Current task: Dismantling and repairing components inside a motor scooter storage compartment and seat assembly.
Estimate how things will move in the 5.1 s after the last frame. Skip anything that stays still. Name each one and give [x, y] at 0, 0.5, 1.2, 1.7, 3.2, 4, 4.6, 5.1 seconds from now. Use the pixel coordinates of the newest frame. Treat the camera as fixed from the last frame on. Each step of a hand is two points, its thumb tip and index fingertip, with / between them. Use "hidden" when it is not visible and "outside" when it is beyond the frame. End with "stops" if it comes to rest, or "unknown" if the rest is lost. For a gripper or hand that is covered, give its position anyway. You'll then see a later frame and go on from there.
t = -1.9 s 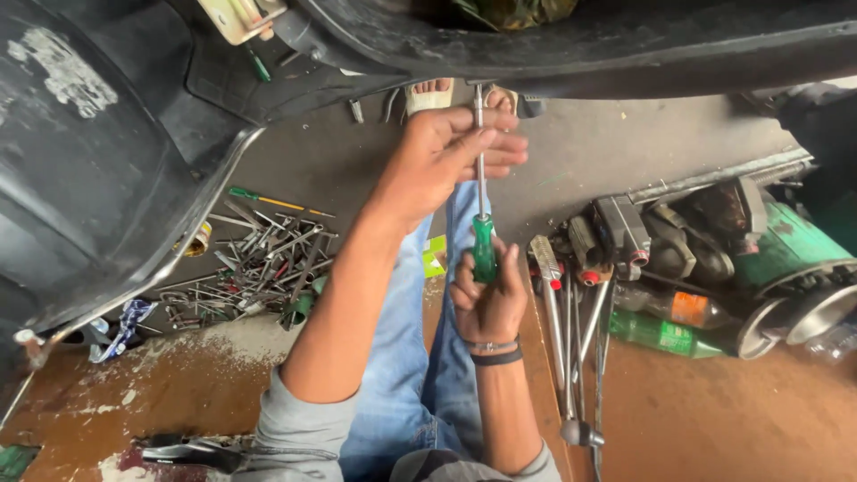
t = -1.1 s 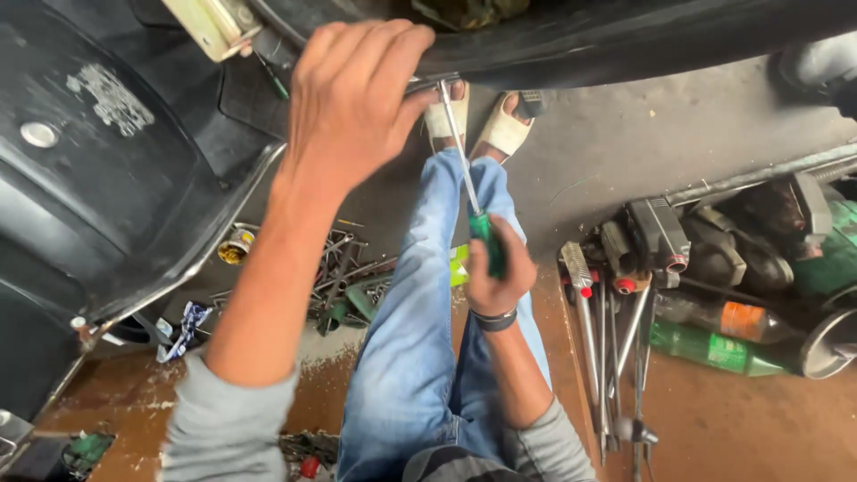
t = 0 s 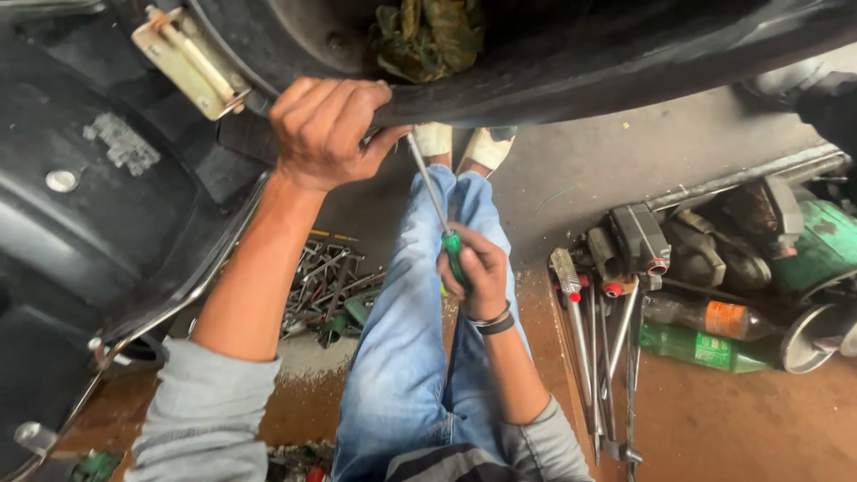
green-handled screwdriver: [443, 225] [445, 209] [436, 224] [633, 265] hidden hidden hidden hidden
left hand: [416, 120]/[381, 95] [419, 110]/[385, 87] [419, 133]/[388, 111] [520, 199]/[489, 165] unknown
right hand: [461, 251]/[446, 226] [451, 240]/[455, 217] [451, 245]/[447, 230] [631, 296]/[642, 289] unknown

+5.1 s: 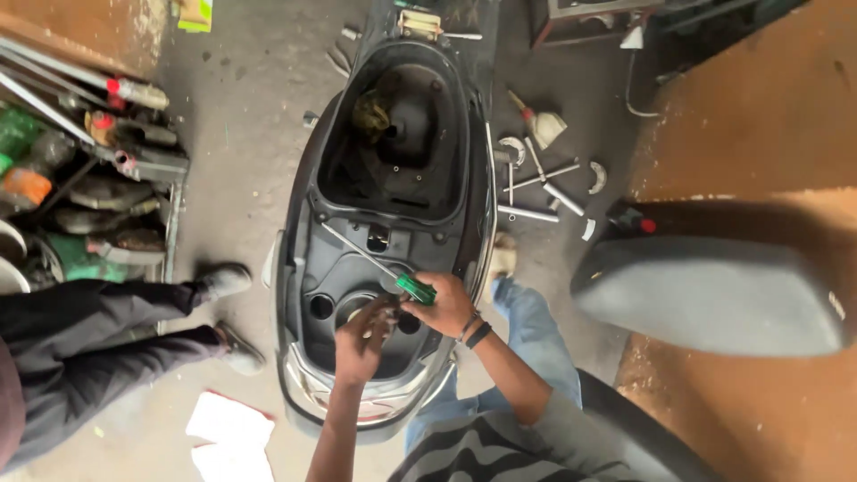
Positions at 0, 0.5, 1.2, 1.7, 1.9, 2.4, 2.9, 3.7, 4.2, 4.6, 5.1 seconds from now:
green-handled screwdriver: [388, 272] [501, 229] [483, 343] [554, 256] [586, 199] [561, 158] [565, 138] [556, 118] [536, 113] [529, 107] [539, 93]
left hand: [377, 311]/[382, 296] [505, 251]/[504, 249] [414, 320]/[424, 317] [478, 225]/[486, 224] [506, 172]/[514, 172] [503, 123]/[509, 123] [499, 119]/[503, 121] [482, 117]/[485, 117] [460, 127]/[462, 126] [452, 133]/[453, 130] [471, 126]/[470, 129]
right hand: [404, 308]/[402, 287] [521, 241]/[509, 228] [497, 359]/[493, 336] [567, 265]/[562, 243] [598, 206]/[591, 185] [579, 164]/[569, 160] [576, 146]/[570, 129] [570, 122]/[560, 117] [555, 123]/[547, 112] [553, 117]/[541, 102] [565, 94]/[561, 89]

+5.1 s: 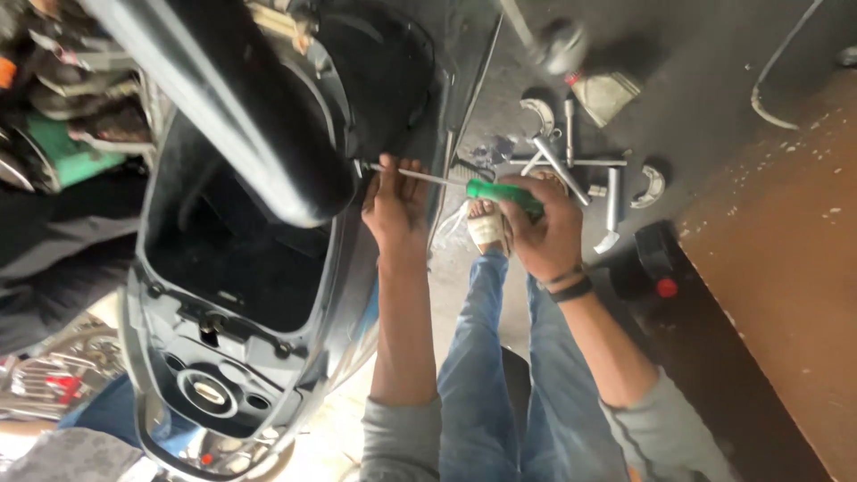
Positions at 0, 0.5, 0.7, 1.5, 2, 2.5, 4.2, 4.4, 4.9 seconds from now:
green-handled screwdriver: [462, 185] [458, 197] [466, 191] [473, 185] [452, 182] [443, 190] hidden hidden hidden
crumpled olive-green rag: [244, 127] [244, 127] [244, 127] [244, 127] [244, 127] [244, 127] hidden [267, 201] [410, 296]
black scooter seat: [665, 445] [665, 445] [665, 445] [665, 445] [665, 445] [665, 445] [665, 445] [665, 445] [624, 433]
left hand: [388, 166]/[392, 164] [400, 169]/[405, 157] [397, 166]/[404, 150] [413, 165]/[424, 160] [345, 206]/[320, 203] [367, 195]/[348, 186] [210, 294]/[176, 302] [223, 304]/[213, 301] outside
right hand: [504, 199]/[506, 183] [510, 196]/[505, 186] [518, 186]/[520, 197] [524, 187]/[523, 188] [480, 203]/[485, 173] [470, 202]/[461, 182] unknown

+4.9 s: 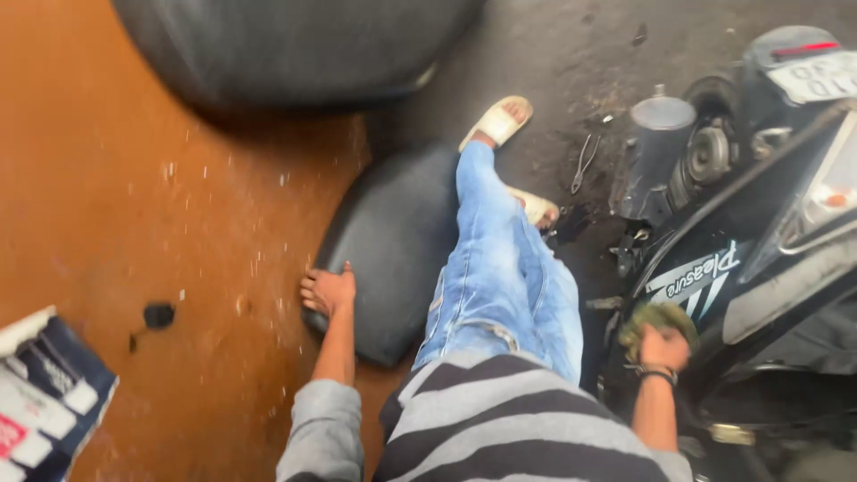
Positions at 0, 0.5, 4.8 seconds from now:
crumpled olive-green rag: [656, 325] [596, 236] hidden
black scooter seat: [388, 252] [392, 258] outside
left hand: [351, 261]/[312, 265] [356, 333]/[336, 339] [756, 383]/[742, 367]
right hand: [647, 325]/[657, 333] [622, 260]/[636, 255] outside

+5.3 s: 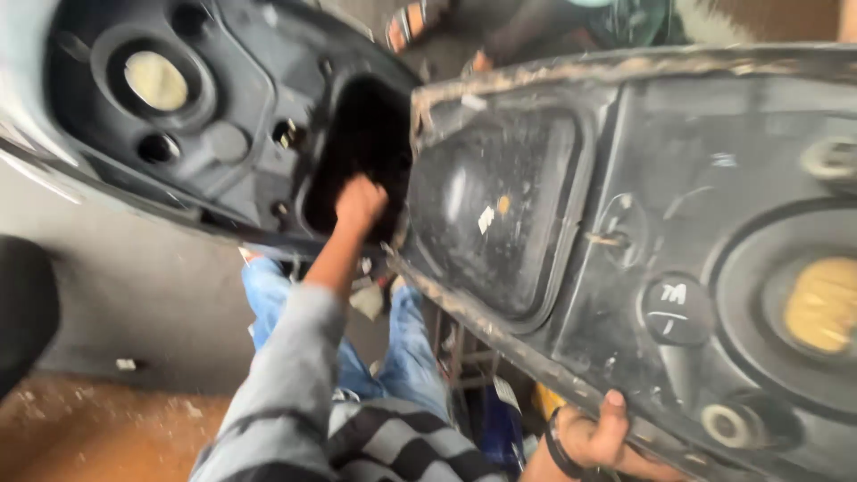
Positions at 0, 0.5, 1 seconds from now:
green-handled screwdriver: [268, 201] outside outside
crumpled olive-green rag: hidden [526, 387] [395, 245]
black scooter seat: [643, 254] [347, 187] [266, 187]
left hand: [378, 195]/[365, 196] outside outside
right hand: [620, 409]/[667, 430] [318, 443]/[411, 434] [310, 277]/[327, 242]

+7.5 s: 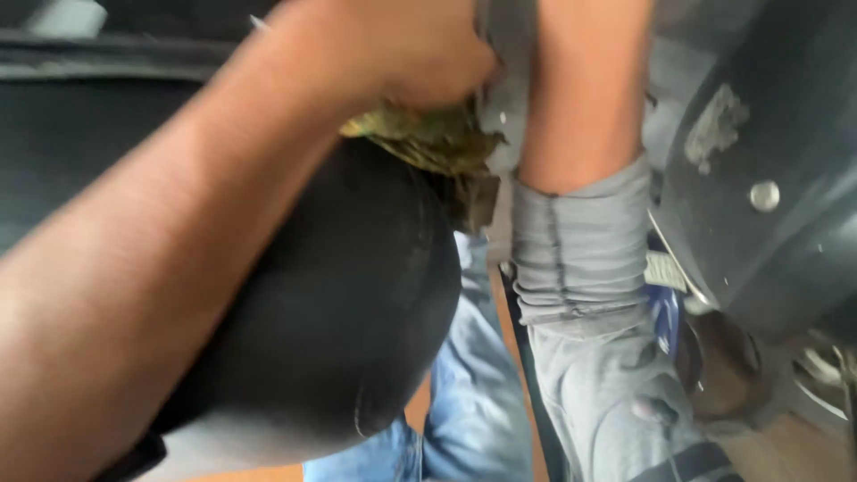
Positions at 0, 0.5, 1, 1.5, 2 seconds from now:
green-handled screwdriver: hidden hidden hidden [608, 150] outside
crumpled olive-green rag: [426, 134] [426, 113] [426, 88] outside outside
black scooter seat: [254, 274] [254, 274] [254, 274] [25, 278] [57, 227]

